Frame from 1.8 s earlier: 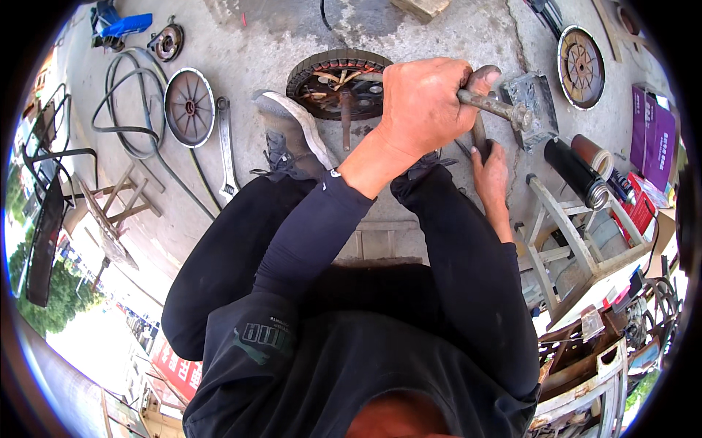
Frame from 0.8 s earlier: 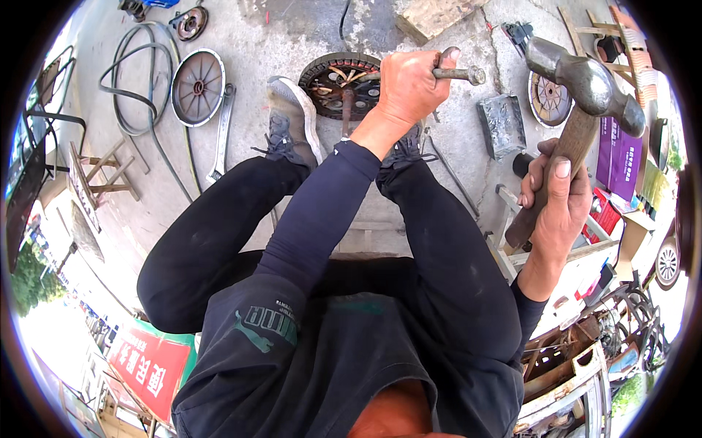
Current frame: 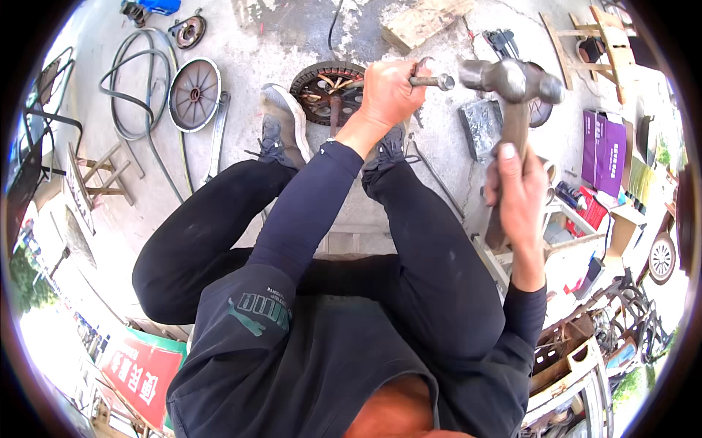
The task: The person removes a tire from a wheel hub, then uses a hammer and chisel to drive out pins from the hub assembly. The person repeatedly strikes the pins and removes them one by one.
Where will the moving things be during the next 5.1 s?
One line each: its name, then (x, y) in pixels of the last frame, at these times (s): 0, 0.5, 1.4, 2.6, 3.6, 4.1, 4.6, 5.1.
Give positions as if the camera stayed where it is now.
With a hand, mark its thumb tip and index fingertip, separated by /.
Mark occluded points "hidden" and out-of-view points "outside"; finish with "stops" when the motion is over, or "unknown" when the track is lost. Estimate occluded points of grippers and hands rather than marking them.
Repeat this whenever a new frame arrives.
ball-peen hammer with wooden handle: (514, 123) (588, 142) (629, 209) (581, 178) (513, 155) (505, 159) (497, 160) (497, 160)
long steel chisel: (408, 81) (406, 80) (407, 88) (391, 84) (422, 130) (403, 171) (385, 132) (382, 121)
left hand: (431, 68)/(417, 77) (426, 71)/(415, 79) (428, 76)/(413, 85) (420, 71)/(406, 77) (458, 122)/(434, 121) (436, 182)/(418, 165) (433, 142)/(395, 129) (420, 119)/(396, 116)
right hand: (544, 156)/(527, 151) (576, 169)/(550, 165) (590, 218)/(568, 183) (560, 201)/(539, 180) (505, 164)/(485, 165) (496, 169)/(478, 169) (486, 169)/(469, 171) (485, 171)/(471, 168)

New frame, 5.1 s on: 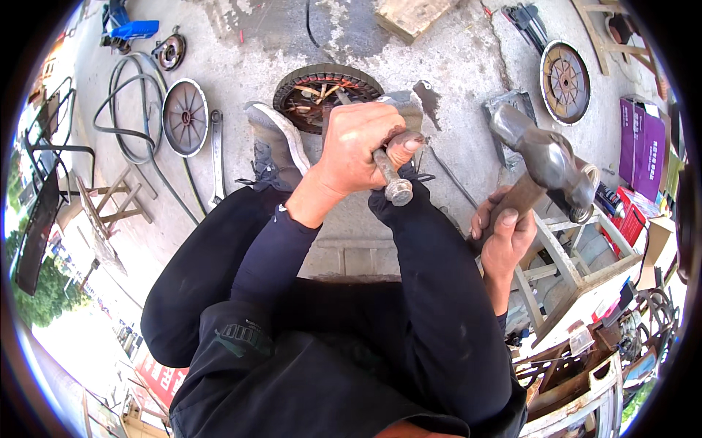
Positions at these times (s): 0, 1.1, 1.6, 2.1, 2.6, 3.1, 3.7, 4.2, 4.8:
ball-peen hammer with wooden handle: (528, 188) (522, 206) (525, 207) (519, 212) (519, 257) (479, 183) (593, 373) (501, 181) (518, 228)
long steel chisel: (373, 148) (395, 128) (384, 106) (375, 109) (379, 99) (367, 101) (388, 113) (388, 122) (357, 196)
left hand: (423, 142)/(393, 137) (422, 102)/(409, 118) (415, 81)/(399, 101) (404, 80)/(394, 101) (409, 80)/(397, 98) (394, 73)/(381, 95) (414, 101)/(401, 109) (417, 108)/(399, 116) (407, 181)/(374, 184)
right hand: (510, 208)/(494, 195) (498, 240)/(491, 217) (508, 239)/(496, 211) (487, 255)/(498, 220) (455, 308)/(495, 265) (464, 230)/(490, 229) (543, 398)/(544, 308) (477, 220)/(495, 197) (498, 250)/(489, 228)

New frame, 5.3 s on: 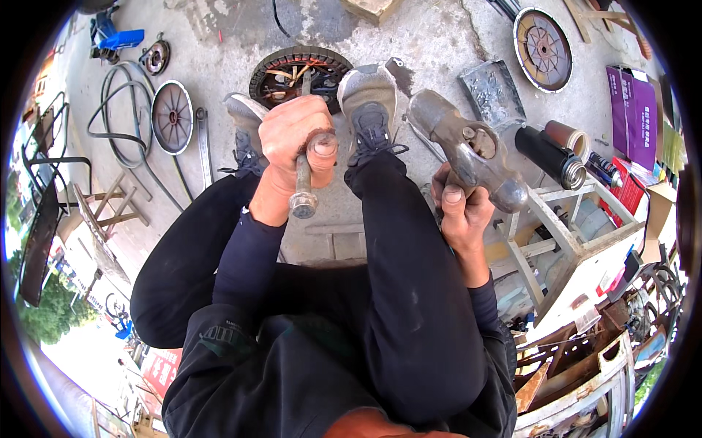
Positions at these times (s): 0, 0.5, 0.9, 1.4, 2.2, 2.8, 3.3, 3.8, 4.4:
ball-peen hammer with wooden handle: (465, 170) (442, 150) (406, 135) (543, 325) (519, 187) (562, 105) (458, 150) (465, 131) (465, 131)
long steel chisel: (303, 153) (329, 109) (344, 85) (358, 66) (368, 67) (482, 23) hidden hidden hidden
hub motor stator with axle and cable: (302, 80) (302, 80) (302, 80) (302, 80) (302, 80) (302, 80) (301, 78) (282, 159) (242, 292)
small dark metal ring: hidden hidden hidden hidden hidden hidden hidden (303, 74) outside
left hand: (337, 127)/(320, 138) (346, 92)/(336, 101) (357, 90)/(350, 88) (363, 68)/(344, 83) (363, 69)/(345, 86) unknown
right hand: (444, 189)/(441, 169) (428, 181)/(428, 172) (396, 172)/(419, 163) (461, 362)/(465, 281) (469, 242)/(477, 204) (494, 171)/(511, 115) (451, 165)/(463, 159) (356, 132)/(359, 111) outside

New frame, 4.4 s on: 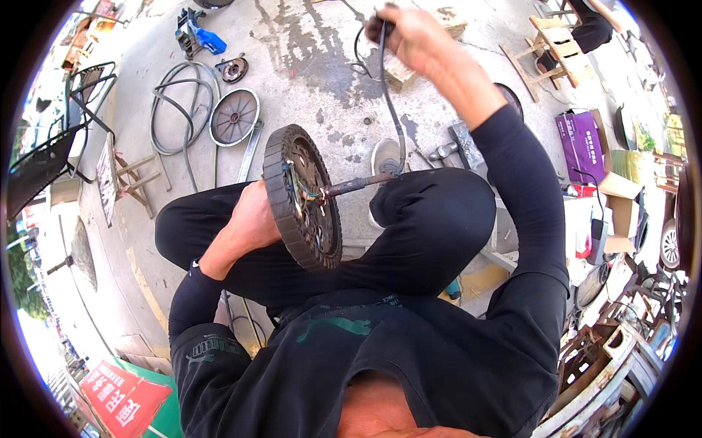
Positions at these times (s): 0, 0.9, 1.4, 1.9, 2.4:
hub motor stator with axle and cable: (303, 197) (105, 193) (110, 173) (38, 209) (216, 134)
left hand: (297, 213)/(305, 194) (116, 182)/(117, 201) (120, 167)/(124, 183) (73, 147)/(79, 176) (228, 138)/(221, 149)

